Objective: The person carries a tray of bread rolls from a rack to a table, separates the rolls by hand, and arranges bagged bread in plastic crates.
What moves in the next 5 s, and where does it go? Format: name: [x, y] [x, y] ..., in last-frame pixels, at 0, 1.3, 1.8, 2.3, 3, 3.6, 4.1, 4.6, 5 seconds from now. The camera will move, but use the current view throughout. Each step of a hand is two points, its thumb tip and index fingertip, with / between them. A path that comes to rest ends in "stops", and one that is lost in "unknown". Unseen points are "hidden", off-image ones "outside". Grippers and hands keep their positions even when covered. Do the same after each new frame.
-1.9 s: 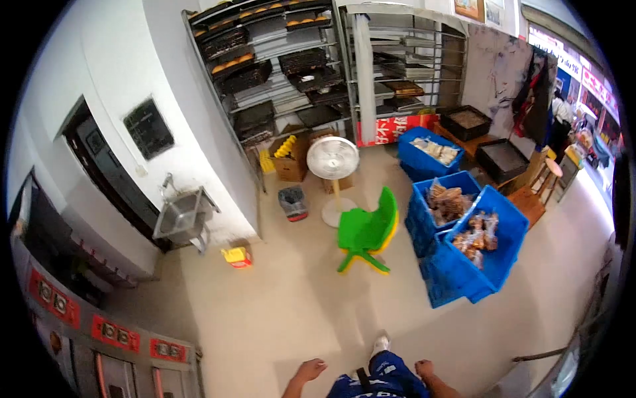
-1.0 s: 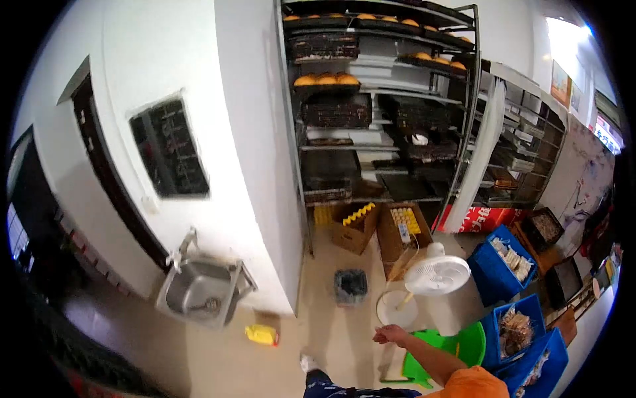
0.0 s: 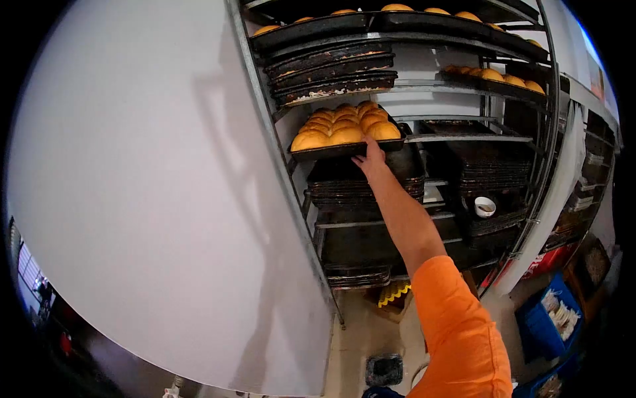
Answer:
black baking tray of bread rolls: [346, 132] [485, 383] outside outside hidden hidden hidden hidden hidden
block of six bread rolls: [345, 131] outside outside outside outside outside outside outside hidden
left hand: [315, 384]/[313, 380] [410, 376]/[430, 381] [468, 309]/[469, 336] [510, 381]/outside outside unknown
right hand: [364, 134]/[366, 143] outside [317, 394]/outside [370, 387]/outside outside unknown

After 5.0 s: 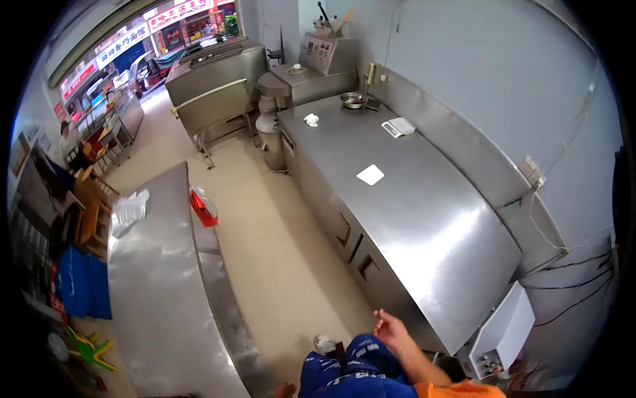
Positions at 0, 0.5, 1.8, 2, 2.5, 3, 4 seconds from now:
crumpled white rag: [311, 119] [311, 119] [314, 106] [312, 110] [297, 100] hidden hidden
left hand: [290, 375]/[292, 377] [268, 292]/[269, 294] [245, 201]/[247, 206] [242, 199]/[245, 205] [245, 201]/[245, 207] [236, 191]/[240, 196] [153, 151]/[154, 155]
right hand: [383, 311]/[378, 314] [325, 192]/[323, 194] [315, 115]/[317, 114] [310, 122]/[318, 117] [264, 113]/[268, 115] [237, 151]/[239, 154] [158, 148]/[160, 150]

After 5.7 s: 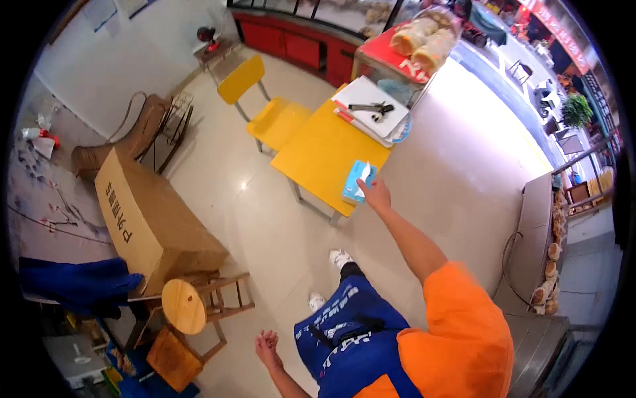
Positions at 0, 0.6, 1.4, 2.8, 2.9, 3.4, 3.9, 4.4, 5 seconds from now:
white paper tissue: [365, 177] [346, 140] outside outside outside hidden hidden hidden hidden
left hand: [263, 337]/[266, 332] [325, 346]/[326, 347] outside outside outside unknown
right hand: [362, 182]/[371, 187] [349, 158]/[348, 143] outside outside outside unknown

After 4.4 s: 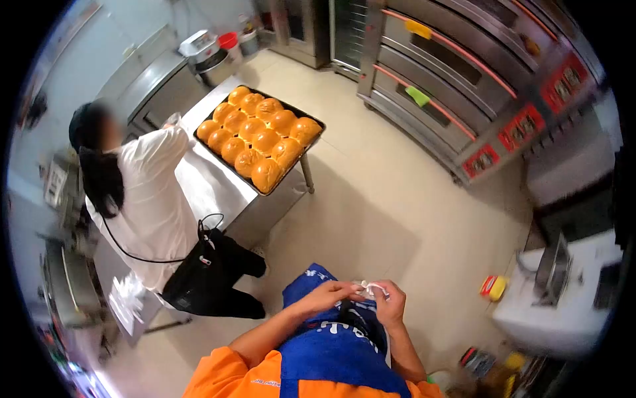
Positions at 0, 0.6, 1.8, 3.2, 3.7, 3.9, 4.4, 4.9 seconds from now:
black baking tray of bread rolls: [258, 135] [256, 135] [255, 137] [252, 120] [245, 124] [245, 125] [247, 127] [243, 124]
block of six bread rolls: [283, 149] [274, 144] [275, 146] [230, 145] [225, 145] [224, 146] [228, 150] [252, 137]
white paper tissue: [372, 290] [345, 143] [332, 114] [337, 97] [320, 106] [317, 105] [311, 99] [273, 79]
left hand: [352, 287]/[359, 288] [253, 191]/[255, 192] [255, 194]/[256, 197] [287, 147]/[287, 147] [226, 197]/[227, 202] [226, 193]/[229, 200] [235, 195]/[243, 202] [281, 152]/[295, 155]
right hand: [373, 288]/[375, 284] [339, 134]/[336, 135] [324, 118]/[327, 124] [328, 94]/[326, 99] [312, 103]/[311, 107] [310, 104]/[309, 106] [306, 97]/[305, 101] [268, 76]/[269, 78]

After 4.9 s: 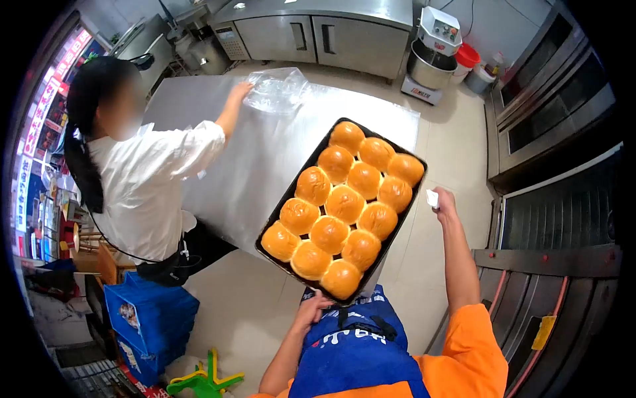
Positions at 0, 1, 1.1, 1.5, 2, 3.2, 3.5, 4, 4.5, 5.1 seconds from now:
block of six bread rolls: [320, 248] [337, 250] stops
white paper tissue: [432, 199] [400, 307] [391, 309] [381, 311] hidden [268, 268] [259, 288] [274, 282] [263, 241] [257, 227]
left hand: [317, 293]/[327, 301] [277, 281]/[275, 277] [276, 274]/[275, 271] [276, 275]/[276, 270] [371, 314]/[380, 302] [264, 299]/[265, 307] [263, 294]/[264, 287] [271, 284]/[269, 281] [258, 241]/[254, 231] [271, 254]/[271, 252]
right hand: [433, 189]/[431, 192] [394, 296]/[388, 297] [387, 297]/[383, 298] [388, 296]/[387, 294] [363, 319]/[377, 297] [276, 276]/[268, 270] [265, 290]/[262, 285] [293, 297]/[298, 289] [389, 291]/[394, 286] [384, 287]/[387, 285]

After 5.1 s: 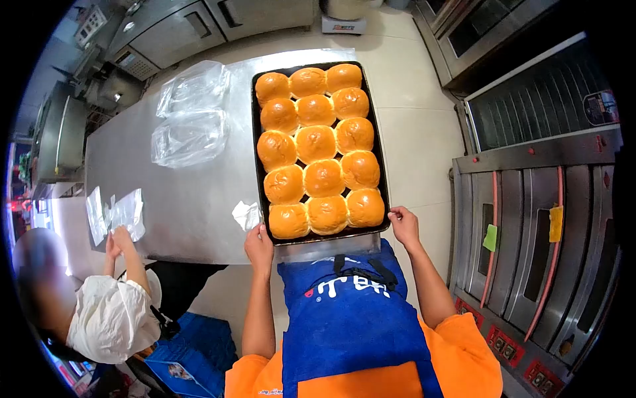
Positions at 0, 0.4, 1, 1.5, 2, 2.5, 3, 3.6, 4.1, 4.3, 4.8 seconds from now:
block of six bread rolls: [325, 196] [326, 196] [325, 197] [325, 197] [325, 197] [326, 196] [320, 152] [321, 164] [319, 167] [321, 175] [324, 185]
left hand: [262, 227]/[262, 225] [263, 227]/[263, 228] [396, 172]/[416, 172] [276, 228]/[273, 229] [278, 224]/[268, 219] [264, 218]/[266, 217] [241, 157]/[269, 158] [227, 153]/[261, 148] [260, 147]/[273, 149] [267, 152]/[277, 150] [269, 165]/[279, 158]
right hand: [390, 214]/[393, 211] [388, 210]/[393, 213] [396, 228]/[406, 194] [391, 201]/[393, 195] [378, 207]/[386, 207] [381, 199]/[382, 206] [397, 138]/[368, 146] [396, 121]/[370, 125] [362, 122]/[362, 117] [345, 135]/[342, 141] [340, 145]/[333, 128]

